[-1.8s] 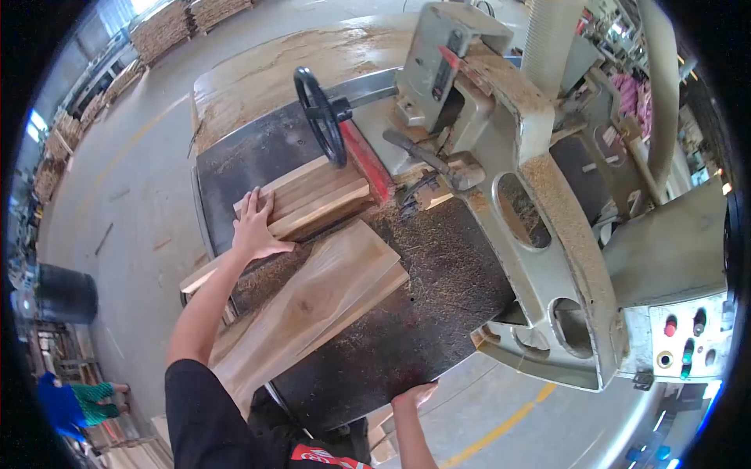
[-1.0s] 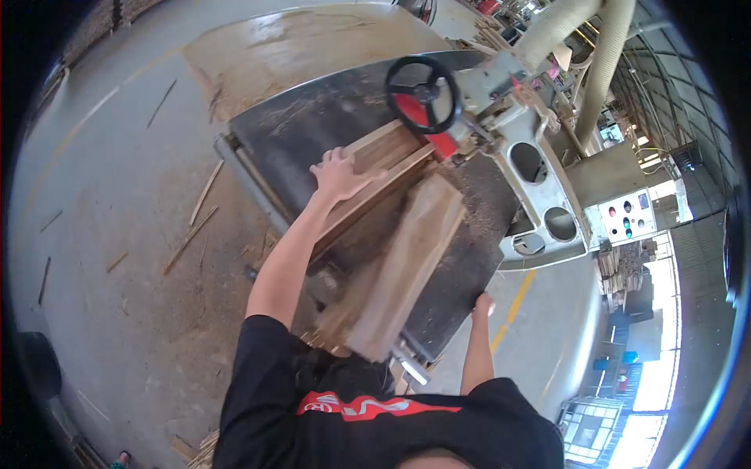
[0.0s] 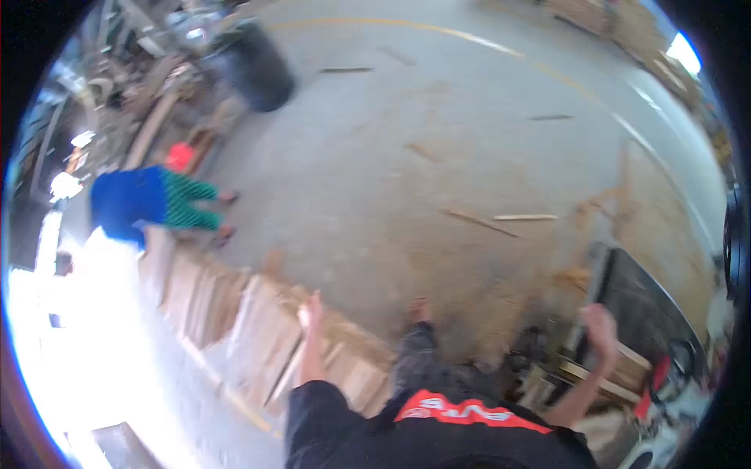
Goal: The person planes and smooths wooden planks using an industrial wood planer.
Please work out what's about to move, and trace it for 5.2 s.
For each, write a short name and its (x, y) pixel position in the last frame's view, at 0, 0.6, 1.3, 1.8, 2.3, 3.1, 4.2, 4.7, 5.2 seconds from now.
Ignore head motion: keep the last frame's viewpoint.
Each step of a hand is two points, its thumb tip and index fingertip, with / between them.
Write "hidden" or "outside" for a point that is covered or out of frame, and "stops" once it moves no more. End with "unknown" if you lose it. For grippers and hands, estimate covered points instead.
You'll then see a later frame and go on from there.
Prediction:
left hand: (319, 294)/(319, 304) (379, 302)/(377, 298) (591, 152)/(688, 142) unknown
right hand: (585, 313)/(588, 308) (426, 289)/(408, 257) (604, 173)/(588, 150) (675, 190)/(671, 173) unknown

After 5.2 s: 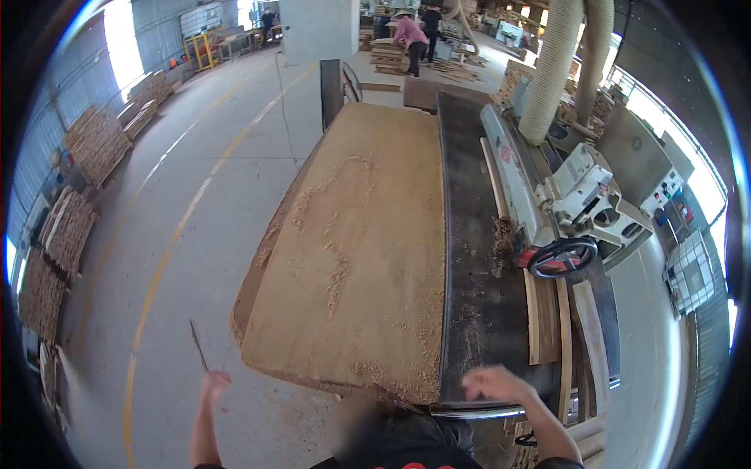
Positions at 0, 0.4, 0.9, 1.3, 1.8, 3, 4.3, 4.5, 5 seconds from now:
left hand: (225, 378)/(228, 378) (235, 286)/(234, 304) (229, 288)/(230, 310) stops
right hand: (465, 389)/(467, 390) (526, 252)/(530, 248) (564, 222)/(565, 229) stops

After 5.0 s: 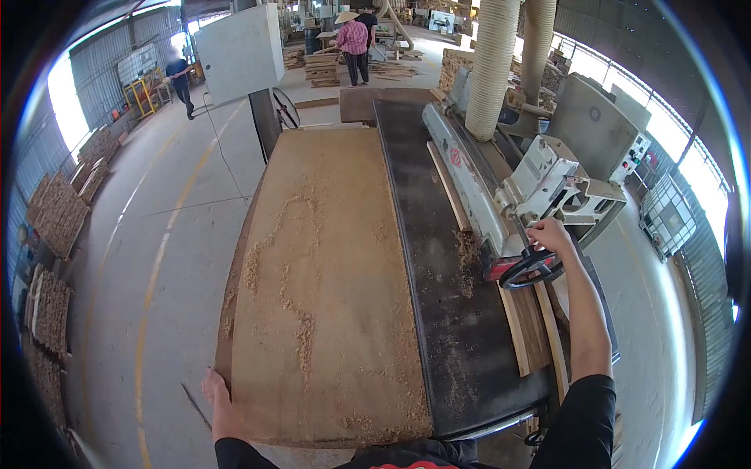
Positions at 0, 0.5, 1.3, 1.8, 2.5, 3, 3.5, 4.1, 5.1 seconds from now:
left hand: (207, 367)/(208, 382) (208, 366)/(211, 381) (205, 387)/(207, 392) unknown
right hand: (529, 231)/(532, 237) (527, 231)/(532, 239) (555, 221)/(557, 227) unknown

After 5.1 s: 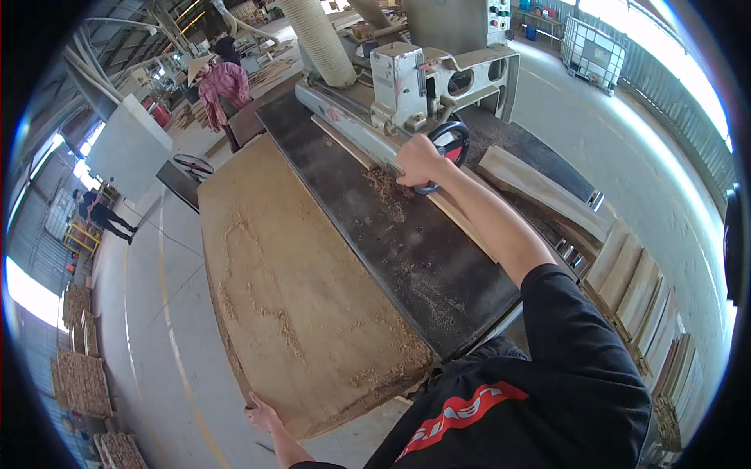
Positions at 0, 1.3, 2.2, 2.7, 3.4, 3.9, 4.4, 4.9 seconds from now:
left hand: (251, 392)/(247, 409) (250, 392)/(245, 409) (250, 393)/(244, 410) (246, 401)/(248, 410) (434, 410)/(438, 412) (445, 399)/(447, 396) (421, 380)/(425, 362) (427, 378)/(423, 368)
right hand: (405, 182)/(414, 169) (399, 188)/(416, 178) (396, 163)/(414, 160) (410, 199)/(417, 190) (419, 156)/(426, 141) (456, 148)/(456, 156) (448, 154)/(446, 156) (441, 133)/(439, 128)

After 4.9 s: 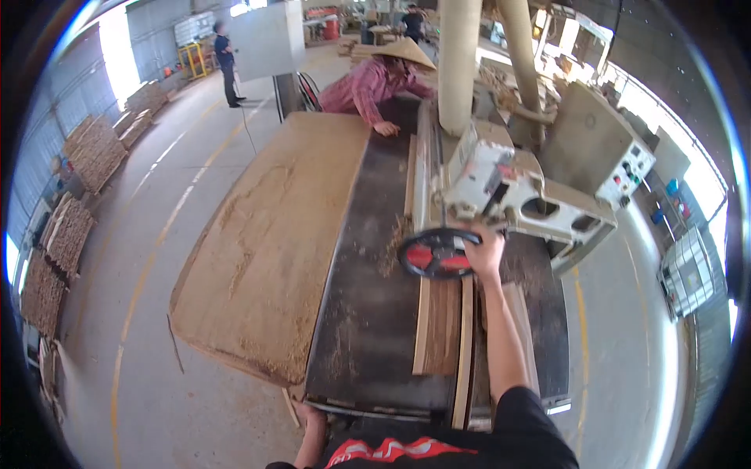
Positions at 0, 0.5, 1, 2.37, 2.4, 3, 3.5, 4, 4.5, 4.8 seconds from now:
right hand: (466, 238)/(468, 232) (434, 259)/(425, 258) (447, 245)/(463, 233) (440, 242)/(456, 229) (440, 242)/(455, 231) (460, 239)/(467, 244) (469, 249)/(469, 250) (443, 242)/(453, 232) (460, 254)/(469, 244) (462, 231)/(467, 227)

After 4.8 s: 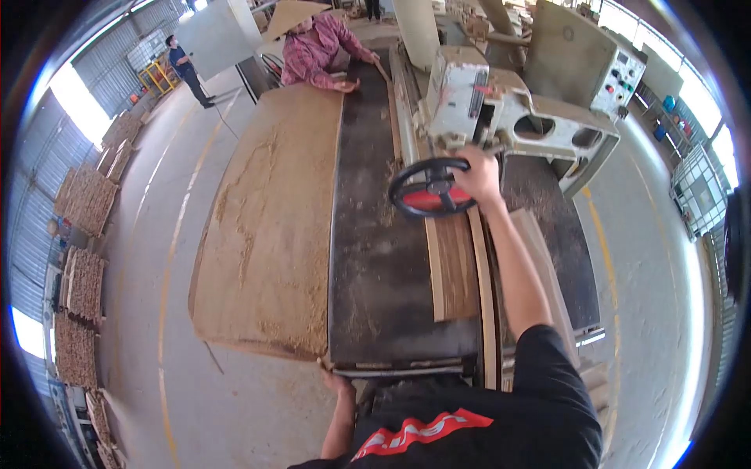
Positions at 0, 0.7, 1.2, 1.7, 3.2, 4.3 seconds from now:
left hand: (323, 361)/(327, 356) (338, 334)/(316, 334) (345, 331)/(324, 330) stops
right hand: (453, 160)/(457, 155) (450, 174)/(456, 160) (458, 190)/(453, 190) (456, 168)/(462, 171) (431, 172)/(439, 158) (469, 184)/(467, 188)

